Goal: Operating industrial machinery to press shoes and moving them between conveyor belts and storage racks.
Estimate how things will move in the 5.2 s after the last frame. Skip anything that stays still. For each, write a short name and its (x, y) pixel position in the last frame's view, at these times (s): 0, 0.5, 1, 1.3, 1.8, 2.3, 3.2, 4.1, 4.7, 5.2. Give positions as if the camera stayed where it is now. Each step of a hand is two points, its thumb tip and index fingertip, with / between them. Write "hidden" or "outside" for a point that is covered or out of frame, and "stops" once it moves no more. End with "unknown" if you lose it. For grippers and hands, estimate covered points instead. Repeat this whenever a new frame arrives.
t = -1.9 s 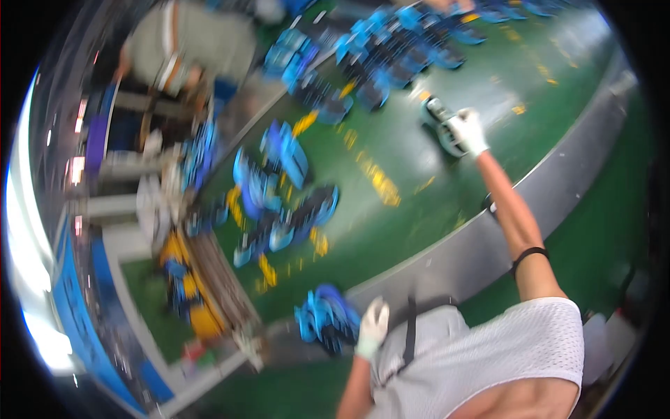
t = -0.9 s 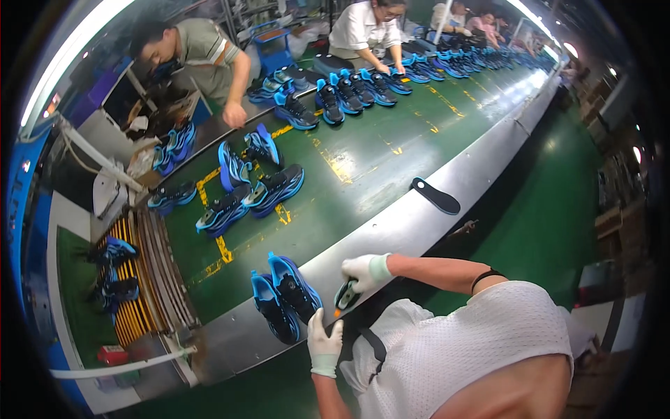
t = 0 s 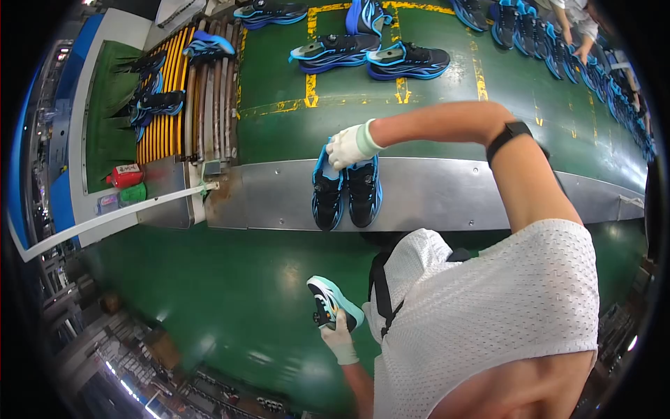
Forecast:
black and mint sneaker: (334, 304) (327, 283) (323, 272) (320, 278) (314, 284) (311, 284) (295, 297) (251, 318) (253, 312) (201, 309)
black and blue sneaker: (328, 191) (344, 166) (356, 155) (360, 160) (379, 189) (398, 226) (312, 263) (205, 298) (190, 223) (175, 238)
black and blue sneaker: (363, 191) (364, 199) (345, 190) (346, 187) (345, 194) (354, 224) (301, 265) (216, 305) (200, 225) (185, 239)
left hand: (341, 312)/(332, 314) (335, 293)/(325, 290) (329, 285)/(319, 275) (324, 290)/(316, 283) (317, 296)/(316, 288) (311, 294)/(312, 283) (293, 304)/(300, 293) (253, 321)/(252, 317) (247, 311)/(248, 310) (200, 309)/(202, 309)
right hand: (348, 160)/(338, 165) (380, 181)/(377, 174) (378, 202)/(373, 187) (384, 198)/(376, 195) (374, 204)/(365, 192) (391, 229)/(393, 217) (316, 275)/(305, 266) (213, 307)/(214, 304) (202, 226)/(200, 225) (178, 239)/(179, 235)

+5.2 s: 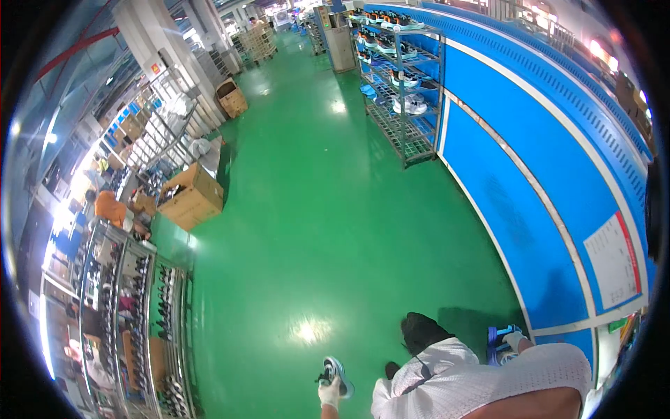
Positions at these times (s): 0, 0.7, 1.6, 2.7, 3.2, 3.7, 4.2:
black and mint sneaker: (335, 377) (303, 235) (281, 106) (278, 65) (282, 62) (287, 48) (300, 44)
black and blue sneaker: (511, 340) (396, 160) (351, 101) (331, 78) (322, 51) (322, 52) (333, 42)
black and blue sneaker: (495, 347) (387, 167) (345, 104) (325, 79) (318, 53) (319, 53) (329, 43)
left hand: (337, 377)/(333, 375) (307, 245)/(303, 248) (282, 117)/(278, 123) (278, 72)/(275, 75) (281, 68)/(278, 70) (286, 53)/(284, 56) (299, 50)/(297, 52)
right hand: (499, 338)/(500, 336) (393, 167)/(394, 169) (348, 101)/(349, 103) (326, 79)/(328, 80) (319, 51)/(320, 53) (320, 52)/(322, 53) (330, 42)/(331, 43)

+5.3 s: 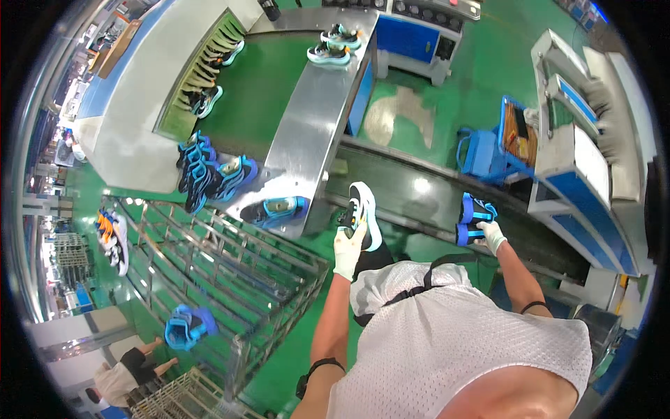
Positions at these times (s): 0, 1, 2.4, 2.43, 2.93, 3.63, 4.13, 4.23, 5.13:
black and mint sneaker: (360, 215) (317, 73) (321, 61) stops
black and blue sneaker: (477, 211) (424, 57) (340, 60) (340, 62) (287, 98) (276, 88) (271, 72) (281, 76) (588, 134)
black and blue sneaker: (470, 234) (427, 72) (342, 96) (342, 98) (296, 116) stops
black and blue sneaker: (275, 211) (275, 211) (275, 211) (275, 211) (275, 211) (286, 242) (325, 176) (347, 152) (575, 93)
left hand: (362, 228)/(355, 230) (324, 89)/(313, 98) (303, 119)/(306, 123) (303, 124)/(307, 124) (297, 110)/(287, 116) (293, 229)/(294, 256) (335, 169)/(345, 175) (359, 146)/(367, 149) (567, 82)/(568, 81)
right hand: (477, 225)/(478, 223) (435, 65)/(434, 67) (337, 65)/(331, 76) (338, 66)/(332, 80) (322, 94)/(317, 102) (289, 72)/(283, 77) (282, 51)/(281, 62) (294, 54)/(288, 66) (557, 104)/(559, 112)

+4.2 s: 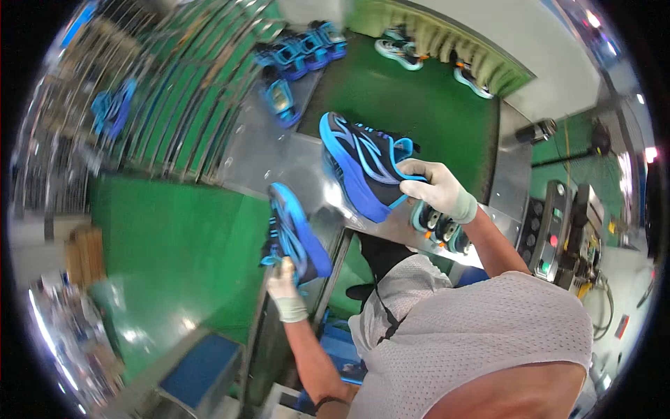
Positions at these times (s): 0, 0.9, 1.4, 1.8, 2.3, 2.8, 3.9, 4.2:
black and blue sneaker: (368, 163) outside outside hidden hidden hidden hidden hidden
black and blue sneaker: (335, 176) (335, 176) (335, 176) (335, 176) (350, 181) (367, 222) (312, 215) (280, 188)
black and blue sneaker: (294, 237) outside hidden hidden hidden hidden hidden hidden
left hand: (286, 257)/(292, 261) outside outside outside (295, 261)/(279, 245) (318, 184)/(313, 172) (333, 250)/(312, 222) (301, 208)/(283, 195)
right hand: (401, 185)/(394, 172) outside outside (340, 270)/(332, 258) (360, 207)/(356, 197) (371, 244)/(364, 227) (327, 245)/(308, 237) (337, 203)/(325, 181)

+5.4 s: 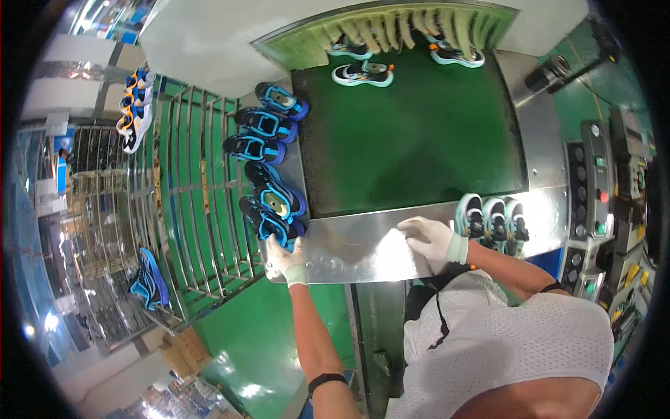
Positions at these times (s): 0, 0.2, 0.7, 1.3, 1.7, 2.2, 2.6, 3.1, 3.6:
black and mint sneaker: (362, 74) (362, 74) (362, 74) (362, 74) (362, 74) (371, 84) (551, 185) (587, 344) (570, 374)
left hand: (295, 240)/(273, 235) (323, 257)/(299, 251) (429, 282)/(417, 265) (474, 227)/(458, 212) (362, 106)/(332, 101) (363, 81)/(359, 79) (533, 185)/(534, 181) (619, 310)/(626, 305) (606, 294)/(614, 280)
right hand: (410, 241)/(401, 226) (466, 234)/(464, 218) (509, 247)/(515, 236) (506, 235)/(510, 218) (535, 314)/(537, 311) (539, 287)/(539, 281) (535, 221)/(544, 205) (574, 354)/(572, 338) (559, 376)/(558, 367)

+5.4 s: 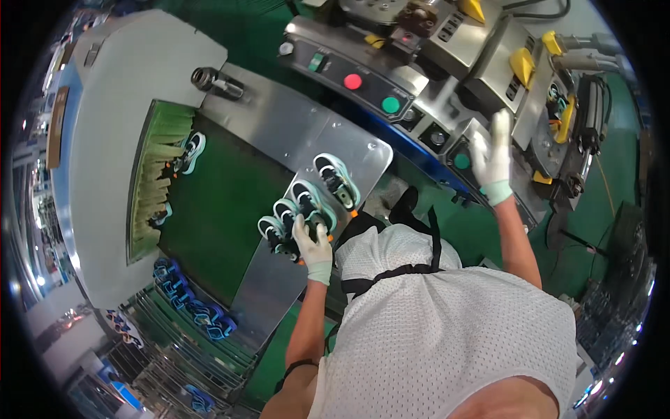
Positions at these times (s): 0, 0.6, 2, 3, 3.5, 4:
black and mint sneaker: (313, 206) (325, 189) (518, 365) hidden hidden hidden
black and mint sneaker: (337, 181) (342, 171) (486, 399) hidden hidden hidden
black and mint sneaker: (191, 153) (191, 153) hidden (198, 157) (239, 187) (367, 146)
left hand: (323, 223)/(303, 212) (332, 201)/(310, 184) (507, 371)/(525, 363) (193, 163)/(184, 153) (240, 190)/(230, 189) (338, 133)/(347, 90)
right hand: (477, 143)/(497, 118) (344, 184)/(353, 165) (490, 396)/(484, 405) (448, 266)/(451, 262) (356, 193)/(360, 184) (378, 154)/(354, 143)

